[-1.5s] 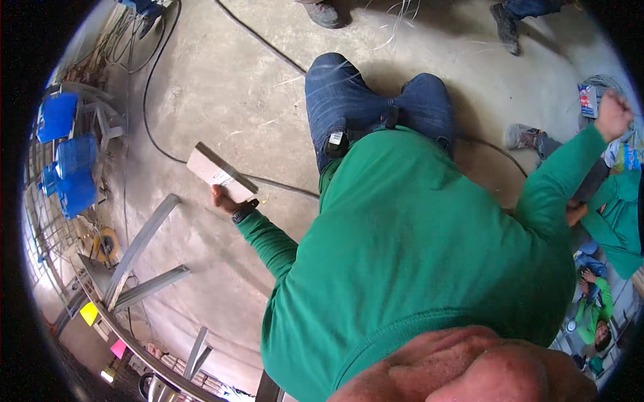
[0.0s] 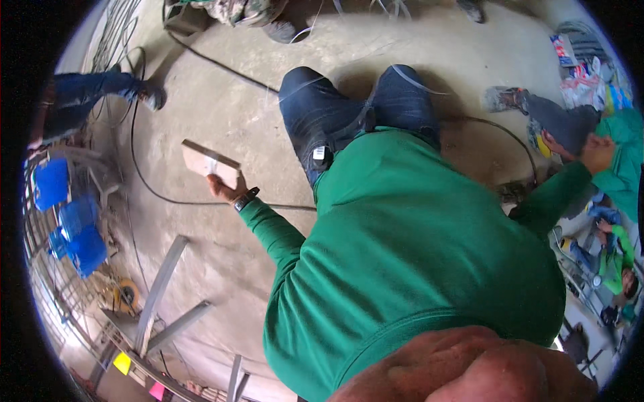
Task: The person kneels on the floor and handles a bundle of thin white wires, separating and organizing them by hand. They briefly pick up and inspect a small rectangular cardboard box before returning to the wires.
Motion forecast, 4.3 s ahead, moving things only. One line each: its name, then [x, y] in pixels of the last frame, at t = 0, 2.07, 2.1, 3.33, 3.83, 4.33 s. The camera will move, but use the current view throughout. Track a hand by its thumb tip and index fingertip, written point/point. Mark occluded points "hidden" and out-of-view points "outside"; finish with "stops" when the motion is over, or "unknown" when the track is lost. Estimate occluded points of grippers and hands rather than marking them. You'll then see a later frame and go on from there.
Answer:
small rectangular cardboard box: [211, 164] [188, 176] [189, 180] [270, 183] [234, 196] [264, 212]
left hand: [206, 178]/[208, 162] [189, 192]/[188, 181] [189, 195]/[188, 184] [260, 195]/[259, 178] [224, 213]/[225, 204] [256, 221]/[250, 207]
right hand: [610, 119]/[607, 109] [528, 71]/[523, 70] [522, 73]/[517, 73] outside [434, 50]/[429, 46] outside

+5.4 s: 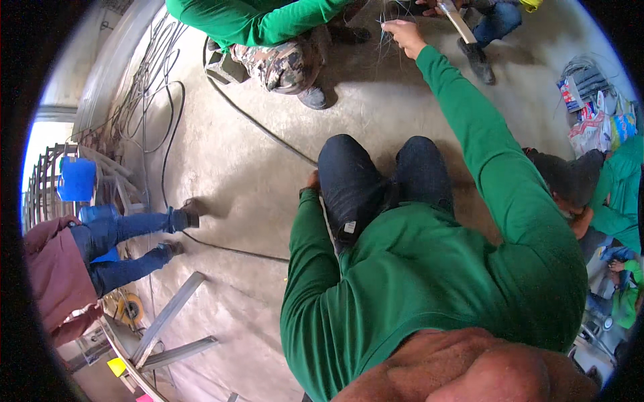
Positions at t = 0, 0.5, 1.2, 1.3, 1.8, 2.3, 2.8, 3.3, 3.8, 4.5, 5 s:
bundle of thin white wires: [386, 28] [392, 23] [379, 42] [386, 45] [390, 71] [393, 51] [433, 6] [422, 4] [410, 15] [392, 19] [398, 14]
left hand: [325, 171]/[325, 171] [329, 166]/[331, 165] [388, 62]/[388, 55] [389, 62]/[392, 61] [387, 91]/[398, 96] [362, 72]/[361, 68] [390, 24]/[373, 14] [426, 8]/[431, 11] [416, 27]/[420, 30] [396, 28]/[397, 30] [399, 28]/[401, 30]
right hand: [380, 24]/[381, 24] [388, 23]/[389, 22] [386, 52]/[389, 48] [393, 61]/[396, 59] [407, 54]/[406, 56] [402, 36]/[400, 36] [447, 22]/[441, 20] [437, 48]/[442, 37] [445, 52]/[442, 44] [447, 13]/[445, 14] [468, 18]/[461, 17]

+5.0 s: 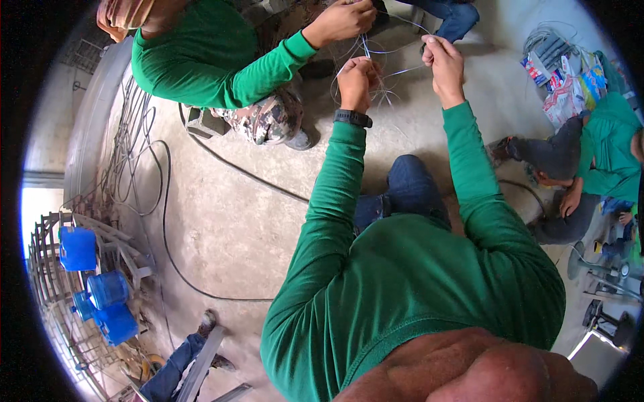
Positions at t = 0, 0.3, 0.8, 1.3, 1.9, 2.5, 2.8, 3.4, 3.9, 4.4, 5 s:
bundle of thin white wires: [372, 62] [375, 75] [380, 71] [382, 69] [381, 71] [379, 73] [377, 74] [377, 73] [373, 75] [371, 74] [370, 88]
left hand: [368, 62]/[370, 65] [364, 69]/[367, 73] [378, 76]/[382, 76] [380, 76]/[385, 77] [382, 78]/[385, 78] [382, 79]/[387, 81] [380, 84]/[382, 88] [379, 82]/[380, 84] [374, 81]/[375, 84] [371, 81]/[370, 81] [368, 81]/[366, 88]
right hand: [430, 39]/[423, 39] [441, 49]/[434, 47] [446, 73]/[440, 72] [444, 73]/[437, 72] [443, 75]/[436, 72] [440, 88]/[434, 87] [438, 90]/[430, 89] [440, 89]/[431, 88] [453, 93]/[444, 91] [441, 87]/[435, 88] [456, 95]/[448, 95]

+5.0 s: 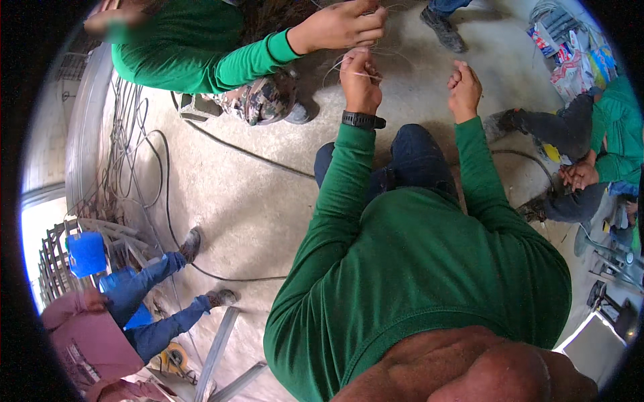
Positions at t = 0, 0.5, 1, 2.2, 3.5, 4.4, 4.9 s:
bundle of thin white wires: [366, 58] [367, 46] [359, 44] [369, 48] [384, 147] [368, 146] [381, 94]
left hand: [364, 51]/[363, 59] [364, 52]/[367, 55] [353, 47]/[358, 48] [359, 64]/[365, 65] [350, 135]/[360, 141] [355, 156]/[360, 160] [386, 97]/[392, 94]
right hand: [461, 63]/[453, 63] [441, 27]/[448, 14] [404, 30]/[384, 29] [497, 48]/[491, 44] [577, 117]/[574, 117] [620, 204]/[618, 205] [628, 224]/[623, 224]

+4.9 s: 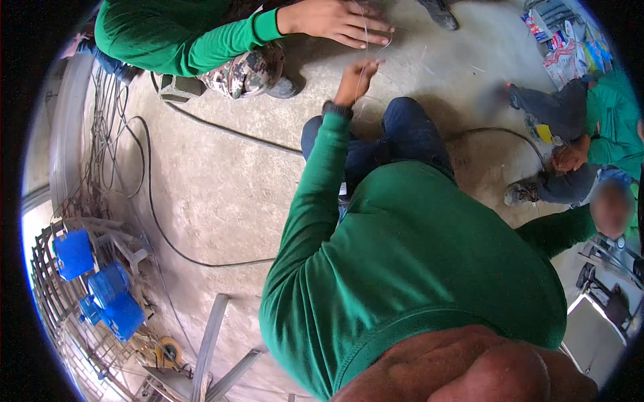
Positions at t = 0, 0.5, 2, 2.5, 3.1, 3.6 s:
bundle of thin white wires: [374, 64] [394, 1] [417, 28] [344, 119] [343, 143] [337, 146]
left hand: [380, 67]/[385, 65] [392, 4]/[400, 3] [402, 25]/[416, 25] [303, 119]/[311, 119] [315, 161]/[320, 162] [308, 168]/[315, 169]
right hand: [625, 209]/[620, 208] [557, 76]/[547, 58] [472, 32]/[463, 18] [504, 22]/[496, 22] outside outside

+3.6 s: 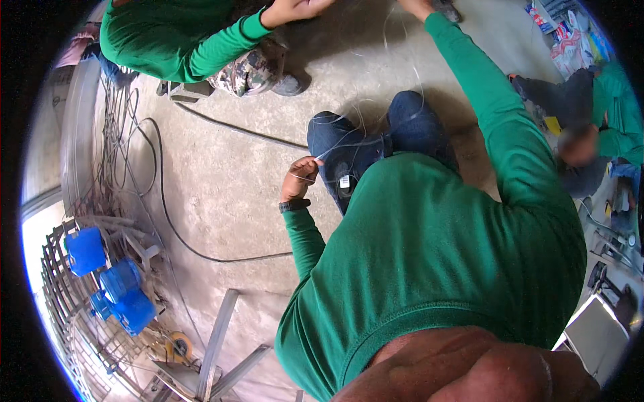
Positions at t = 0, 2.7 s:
bundle of thin white wires: [340, 143] [361, 31]
left hand: [312, 165]/[319, 166] [358, 54]/[361, 56]

